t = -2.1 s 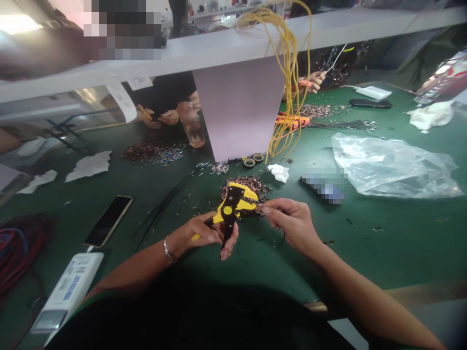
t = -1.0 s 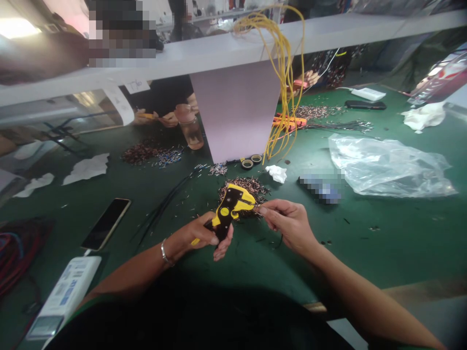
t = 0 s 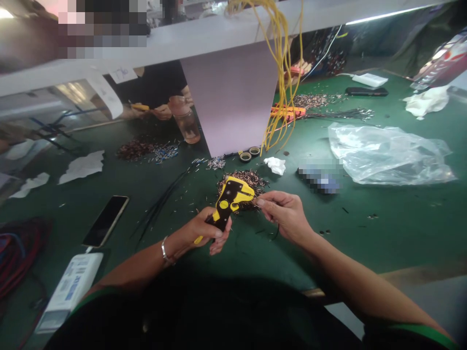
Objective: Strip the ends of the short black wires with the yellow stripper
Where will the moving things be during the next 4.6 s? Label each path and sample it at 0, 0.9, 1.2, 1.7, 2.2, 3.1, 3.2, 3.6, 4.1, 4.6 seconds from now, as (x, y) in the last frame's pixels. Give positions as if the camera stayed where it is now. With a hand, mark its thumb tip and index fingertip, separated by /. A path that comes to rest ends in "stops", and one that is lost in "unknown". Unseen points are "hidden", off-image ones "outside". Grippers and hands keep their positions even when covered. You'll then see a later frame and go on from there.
left hand: (223, 238)/(228, 232) (225, 233)/(230, 224) (229, 232)/(233, 223) (232, 231)/(235, 224) (230, 229)/(234, 222) (231, 232)/(230, 225) (231, 232)/(231, 225) (230, 230)/(230, 222) (226, 236)/(235, 223) (226, 237)/(236, 224)

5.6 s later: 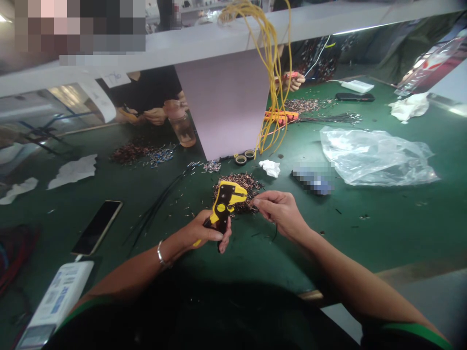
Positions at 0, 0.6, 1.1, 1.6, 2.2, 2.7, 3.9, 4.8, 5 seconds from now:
yellow and black wire stripper: (222, 207) (222, 207) (221, 203) (217, 200) (222, 207) (221, 208) (220, 207) (211, 194) (212, 194)
left hand: (225, 239)/(228, 230) (226, 238)/(226, 231) (223, 234)/(226, 225) (217, 232)/(228, 218) (213, 241)/(231, 227) (215, 240)/(230, 230) (222, 239)/(224, 232) (212, 225)/(221, 213) (219, 224)/(223, 212)
right hand: (254, 201)/(253, 205) (254, 200)/(253, 205) (254, 201)/(253, 205) (252, 202)/(253, 207) (255, 201)/(256, 205) (255, 203)/(254, 207) (254, 203)/(253, 208) (253, 203)/(253, 207) (247, 213)/(247, 216)

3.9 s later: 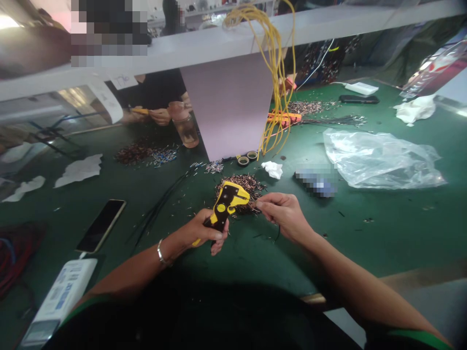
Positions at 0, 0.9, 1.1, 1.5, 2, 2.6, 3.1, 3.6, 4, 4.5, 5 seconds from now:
yellow and black wire stripper: (223, 207) (214, 194) (215, 195) (218, 196) (225, 199) (218, 197) (223, 201) (235, 209) (238, 214) stops
short black wire: (273, 216) (271, 215) (266, 222) (253, 231) (252, 234) (266, 216) (265, 217) (262, 224) (261, 234) stops
left hand: (225, 239)/(226, 232) (215, 225)/(223, 213) (221, 224)/(226, 212) (227, 224)/(227, 212) (226, 230)/(227, 220) (214, 227)/(228, 213) (216, 238)/(235, 217) (224, 233)/(235, 214) (223, 231)/(230, 207) (225, 231)/(231, 211) (224, 230)/(230, 214)
right hand: (256, 203)/(256, 208) (256, 204)/(256, 208) (249, 213)/(249, 216) (242, 225)/(239, 231) (239, 230)/(240, 236) (255, 206)/(255, 209) (255, 207)/(254, 213) (249, 211)/(248, 215) (245, 217)/(253, 225) (244, 220)/(254, 228) (243, 219)/(250, 227)

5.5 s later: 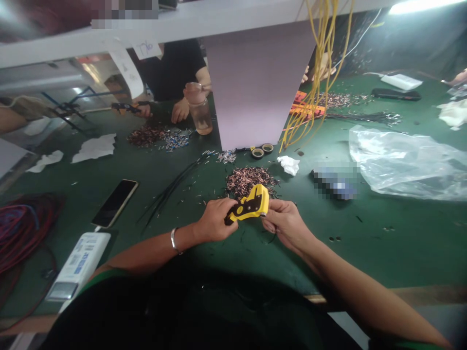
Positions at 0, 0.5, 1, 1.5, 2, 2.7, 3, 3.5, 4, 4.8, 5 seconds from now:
yellow and black wire stripper: (247, 206) (245, 200) (236, 195) (239, 202) (238, 203) (238, 201) (236, 199) (232, 194) (227, 188) (228, 185) (223, 181)
short black wire: (273, 229) (269, 221) (273, 203) (270, 200) (269, 200) (269, 199) (267, 198) (263, 197) (265, 198) (255, 214) (267, 201)
left hand: (234, 218)/(240, 208) (235, 216)/(235, 213) (225, 221)/(242, 215) (225, 228)/(244, 226) (228, 230)/(242, 228) (233, 228)/(240, 226) (233, 228)/(239, 223) (231, 222)/(234, 218) (221, 216)/(237, 207) (224, 214)/(241, 201) (219, 211)/(236, 196)
right hand: (257, 210)/(258, 214) (257, 210)/(256, 211) (270, 196)/(266, 199) (267, 198)/(265, 203) (267, 199)/(265, 205) (268, 200)/(264, 201) (269, 198)/(266, 199) (268, 199)/(265, 201) (268, 199)/(265, 201) (255, 214)/(255, 219) (264, 204)/(266, 207)

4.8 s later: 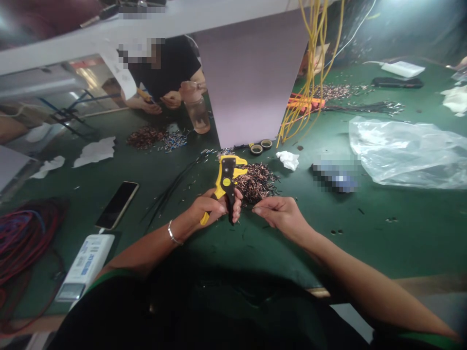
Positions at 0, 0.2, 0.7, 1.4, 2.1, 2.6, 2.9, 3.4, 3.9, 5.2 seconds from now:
yellow and black wire stripper: (226, 183) (221, 179) (230, 187) (245, 197) (249, 204) (250, 205) (249, 205) (247, 203) (244, 196) (235, 194)
short black wire: (255, 210) (266, 197) (265, 194) (260, 199) (266, 218) (267, 220) (265, 219) (261, 213) (251, 205) (263, 190)
left hand: (224, 211)/(240, 198) (219, 208)/(235, 194) (218, 221)/(248, 199) (234, 224)/(250, 203) (234, 220)/(245, 199) (233, 218)/(244, 198) (234, 217)/(243, 199) (233, 215)/(241, 199) (234, 211)/(236, 208) (222, 223)/(245, 213)
right hand: (255, 210)/(255, 215) (264, 200)/(265, 203) (268, 194)/(264, 197) (262, 201)/(258, 205) (258, 210)/(263, 217) (257, 210)/(263, 220) (256, 211)/(263, 221) (256, 208)/(256, 212) (254, 208)/(251, 209) (267, 193)/(262, 195)

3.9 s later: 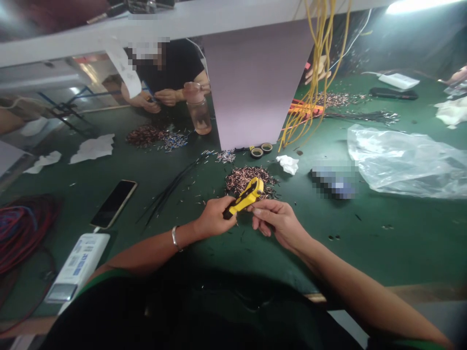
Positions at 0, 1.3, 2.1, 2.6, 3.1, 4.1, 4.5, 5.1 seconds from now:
yellow and black wire stripper: (244, 199) (236, 197) (235, 197) (235, 197) (232, 196) (232, 195) (234, 195) (235, 193)
short black wire: (251, 208) (264, 194) (263, 195) (263, 194) (258, 200) hidden hidden hidden
left hand: (233, 214)/(235, 210) (221, 226)/(244, 217) (227, 226)/(240, 220) (231, 227)/(238, 221) (230, 224)/(237, 220) (234, 222)/(235, 218) (232, 223)/(236, 218) (240, 228)/(240, 212)
right hand: (254, 211)/(251, 212) (268, 196)/(262, 199) (267, 198)/(262, 200) (269, 197)/(263, 198) (263, 203)/(258, 201) (217, 210)/(226, 210) (218, 201)/(219, 205) (221, 197)/(222, 202)

